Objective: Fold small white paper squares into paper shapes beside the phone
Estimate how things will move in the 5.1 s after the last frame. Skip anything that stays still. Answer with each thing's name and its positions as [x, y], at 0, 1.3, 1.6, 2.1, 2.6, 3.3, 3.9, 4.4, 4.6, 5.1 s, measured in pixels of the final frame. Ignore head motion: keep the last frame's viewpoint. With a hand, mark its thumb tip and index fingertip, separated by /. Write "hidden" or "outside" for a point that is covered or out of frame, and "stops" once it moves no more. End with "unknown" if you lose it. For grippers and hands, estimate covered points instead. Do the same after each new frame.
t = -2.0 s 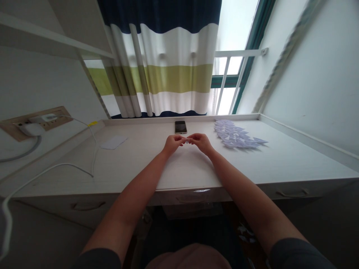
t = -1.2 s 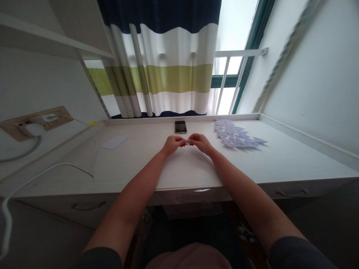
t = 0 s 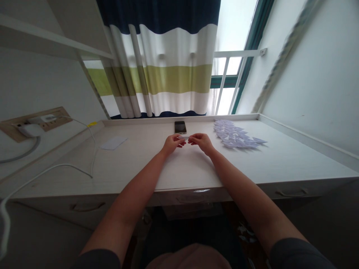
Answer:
left hand: [187, 139]/[185, 140] [189, 144]/[186, 141] [189, 142]/[186, 140] [186, 140]/[185, 138] [189, 142]/[184, 138] [190, 143]/[187, 143] [190, 144]/[188, 144] [189, 145]/[187, 144] [188, 143]/[186, 142] [189, 147]/[186, 146]

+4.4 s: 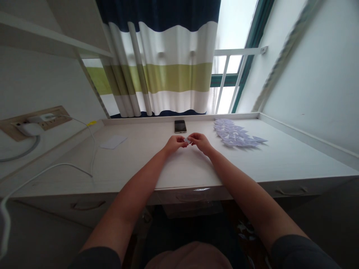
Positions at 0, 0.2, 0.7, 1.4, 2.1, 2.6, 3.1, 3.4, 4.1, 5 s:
left hand: [189, 144]/[187, 143] [188, 142]/[186, 141] [189, 146]/[187, 145] [189, 140]/[186, 143] [187, 138]/[187, 137] [186, 137]/[185, 137] [186, 135]/[183, 136] [189, 139]/[187, 139] stops

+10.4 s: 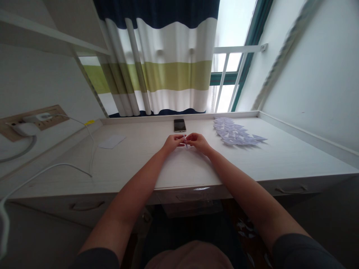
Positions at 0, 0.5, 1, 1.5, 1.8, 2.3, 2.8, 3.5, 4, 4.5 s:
folded white paper boat: [186, 141] [185, 140] [185, 139] [186, 139] [185, 140] [186, 139] [185, 138] [186, 138] [186, 140] [189, 134]
left hand: [187, 139]/[187, 136] [186, 139]/[187, 136] [184, 139]/[187, 135] [186, 139]/[188, 135] [185, 139]/[188, 136] [185, 139]/[187, 135] [184, 138]/[187, 134] [185, 138]/[187, 134] [185, 136]/[185, 135] [188, 131]/[187, 133]
right hand: [184, 143]/[187, 140] [186, 141]/[187, 140] [187, 139]/[187, 139] [188, 140]/[189, 138] [187, 139]/[188, 139] [188, 137]/[190, 137] [188, 137]/[188, 137] [188, 137]/[188, 137] [188, 137]/[189, 138] [190, 132]/[191, 132]

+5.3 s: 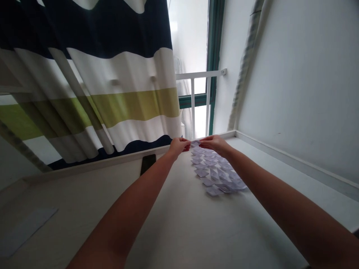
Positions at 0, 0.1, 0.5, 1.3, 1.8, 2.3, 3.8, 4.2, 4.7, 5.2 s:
folded white paper boat: [195, 144] [200, 135] [208, 138] [206, 143] [205, 142] [203, 141] hidden hidden hidden hidden
white paper square: [25, 231] [25, 231] hidden hidden hidden hidden [44, 222] [40, 220] [16, 217] [54, 199]
left hand: [192, 142]/[189, 143] [198, 134]/[195, 135] [205, 137]/[205, 137] [200, 140]/[202, 141] [198, 141]/[200, 141] [193, 140]/[195, 140] [36, 230]/[38, 221] [24, 228]/[33, 228] outside [22, 208]/[33, 208]
right hand: [198, 143]/[199, 142] [203, 135]/[205, 135] [211, 136]/[213, 135] [210, 142]/[210, 144] [210, 143]/[210, 143] [210, 138]/[209, 138] [52, 220]/[47, 220] [52, 221]/[47, 220] [50, 221]/[46, 220] [55, 198]/[62, 198]

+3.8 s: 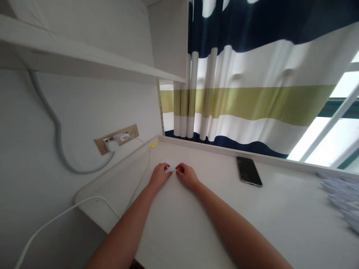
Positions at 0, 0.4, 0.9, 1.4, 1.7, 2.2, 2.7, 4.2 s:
white paper square: [171, 169] [171, 166] [167, 159] [188, 160] [239, 171] [303, 218] [304, 240] [308, 241]
left hand: [171, 172]/[171, 167] [168, 168]/[169, 170] [162, 161]/[163, 161] [181, 158]/[180, 160] [221, 165]/[217, 165] [271, 199]/[261, 196] [272, 207]/[264, 199] [285, 219]/[276, 211]
right hand: [179, 171]/[176, 169] [179, 172]/[176, 170] [179, 172]/[176, 169] [193, 161]/[195, 163] [242, 173]/[243, 172] [294, 210]/[295, 207] [295, 222]/[294, 215] [287, 221]/[291, 218]

